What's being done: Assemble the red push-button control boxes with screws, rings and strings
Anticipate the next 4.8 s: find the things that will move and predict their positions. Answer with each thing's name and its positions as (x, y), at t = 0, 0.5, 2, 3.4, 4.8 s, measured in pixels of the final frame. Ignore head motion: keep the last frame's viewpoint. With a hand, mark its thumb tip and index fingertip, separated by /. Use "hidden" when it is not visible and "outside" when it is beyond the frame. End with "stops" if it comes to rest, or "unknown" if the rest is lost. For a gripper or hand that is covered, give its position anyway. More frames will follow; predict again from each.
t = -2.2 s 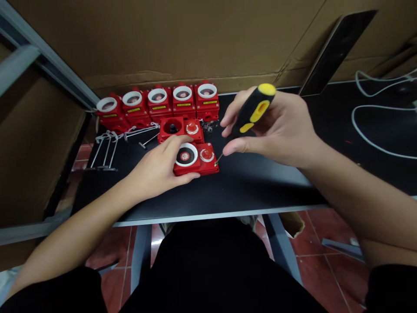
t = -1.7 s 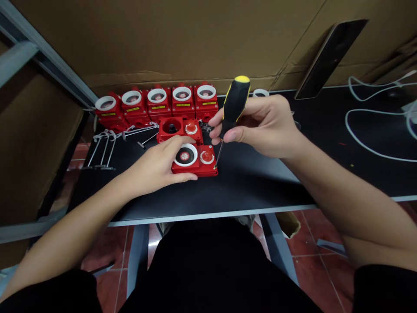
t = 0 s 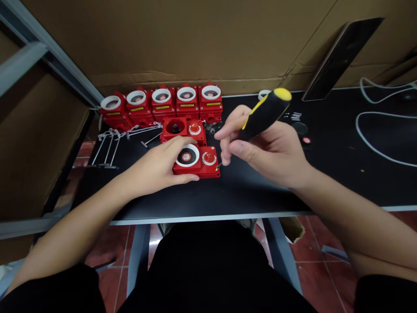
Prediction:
black and yellow screwdriver: (259, 119) (254, 112) (264, 112) (252, 105) (317, 92)
right hand: (225, 152)/(218, 143) (234, 148)/(216, 121) (241, 142)/(229, 123) (239, 130)/(231, 107) (308, 70)/(313, 103)

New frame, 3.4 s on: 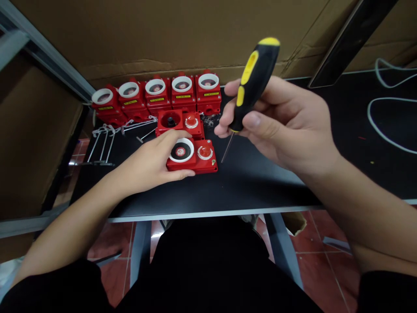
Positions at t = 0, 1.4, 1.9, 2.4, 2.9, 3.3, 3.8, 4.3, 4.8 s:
black and yellow screwdriver: (250, 91) (325, 77) (319, 85) (304, 88) (264, 94) (259, 94) (260, 102) (257, 106) (252, 110)
red box cover with white ring and lamp: (192, 154) (190, 154) (190, 153) (191, 154) (193, 157) (201, 162) (203, 165) (203, 164) (203, 172)
red box base: (194, 170) (192, 170) (191, 169) (192, 170) (194, 173) (201, 178) (203, 181) (204, 180) (202, 188)
black round button disc with red label: (180, 151) (178, 151) (178, 151) (179, 151) (181, 156) (189, 162) (191, 164) (193, 163) (193, 170)
small silver screw: hidden hidden hidden hidden hidden (220, 148) (221, 150) (220, 150) (223, 161)
left hand: (193, 172)/(191, 141) (192, 171)/(189, 140) (192, 172)/(189, 140) (192, 171)/(190, 141) (190, 175)/(193, 144) (198, 180)/(199, 151) (201, 184)/(203, 153) (201, 184)/(201, 145) (200, 192)/(203, 155)
right hand: (236, 121)/(227, 95) (316, 52)/(321, 90) (303, 100)/(320, 103) unknown

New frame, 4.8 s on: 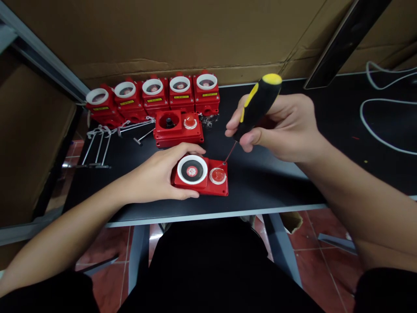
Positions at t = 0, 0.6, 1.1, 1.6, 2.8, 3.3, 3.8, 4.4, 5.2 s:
black and yellow screwdriver: (254, 111) (265, 115) (247, 110) (266, 102) (254, 90) (260, 97) (272, 99) (263, 93) (265, 95)
red box cover with white ring and lamp: (203, 174) (203, 175) (203, 174) (201, 165) stops
red box base: (202, 190) (202, 190) (202, 190) (202, 181) stops
black round button disc with red label: (192, 171) (193, 171) (192, 171) (190, 162) stops
small silver screw: (225, 163) (224, 164) (224, 164) (220, 151) stops
left hand: (200, 194)/(202, 156) (198, 198)/(203, 155) (198, 198)/(203, 151) (195, 186)/(197, 144) (194, 185)/(195, 141) stops
right hand: (230, 150)/(230, 135) (226, 164)/(228, 145) (231, 146)/(225, 128) (224, 142)/(229, 129) (231, 123)/(232, 104) (227, 140)/(234, 112) (228, 136)/(237, 125) (234, 125)/(234, 116) (233, 125)/(237, 117)

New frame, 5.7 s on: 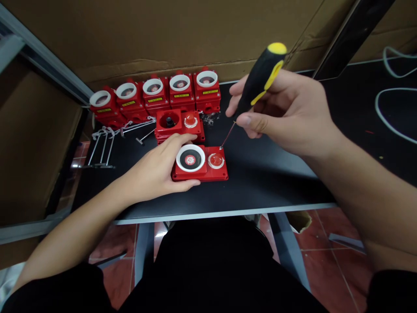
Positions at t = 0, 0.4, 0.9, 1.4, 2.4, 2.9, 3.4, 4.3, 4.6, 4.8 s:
black and yellow screwdriver: (255, 88) (271, 90) (263, 86) (268, 89) (272, 106) (237, 140) (272, 108) (329, 78) stops
small silver screw: (221, 148) (220, 148) (221, 147) (221, 147) (221, 147) (219, 148) (244, 126) (310, 90) (307, 91) (306, 92)
left hand: (197, 182)/(197, 139) (197, 181)/(196, 140) (197, 181)/(197, 140) (197, 181)/(196, 140) (197, 181)/(196, 140) (197, 181)/(196, 140) (198, 181)/(197, 147) stops
right hand: (225, 127)/(232, 103) (225, 128)/(233, 114) (234, 117)/(234, 100) (224, 123)/(231, 112) (254, 132)/(246, 127) (218, 149)/(231, 148) (246, 124)/(246, 124) (308, 91)/(318, 96) (307, 89)/(318, 92) (311, 89)/(316, 93)

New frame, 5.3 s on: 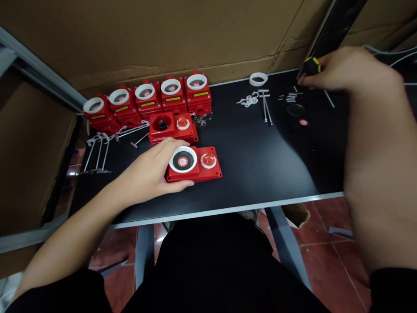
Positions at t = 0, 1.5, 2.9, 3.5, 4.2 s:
black and yellow screwdriver: (315, 72) (322, 78) (328, 27) (239, 121) (231, 137)
left hand: (193, 183)/(190, 151) (193, 183)/(190, 151) (191, 185)/(189, 142) (187, 178)/(188, 149) (188, 178)/(186, 151)
right hand: (299, 86)/(304, 88) (303, 94)/(314, 92) (300, 45)/(303, 55) (220, 128)/(228, 125) (223, 140)/(227, 133)

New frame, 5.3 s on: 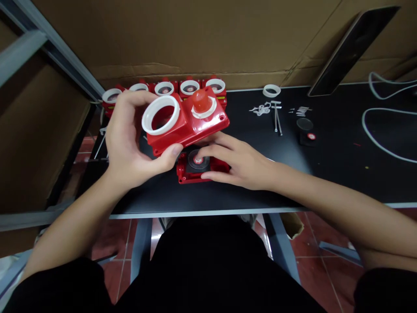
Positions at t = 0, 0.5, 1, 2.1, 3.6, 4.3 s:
red box cover with white ring and lamp: (186, 119) (184, 118) (195, 129) (208, 151) stops
black round button disc with red label: (198, 161) (202, 159) (326, 120) (317, 135) stops
left hand: (193, 165)/(165, 107) (187, 163)/(160, 102) (193, 156)/(175, 116) (200, 168)/(203, 137) (199, 169)/(206, 139) (199, 167)/(206, 138)
right hand: (201, 177)/(194, 163) (206, 173)/(202, 166) (316, 132)/(316, 123) (312, 145)/(315, 139) (303, 126)/(312, 118) (310, 117)/(314, 119)

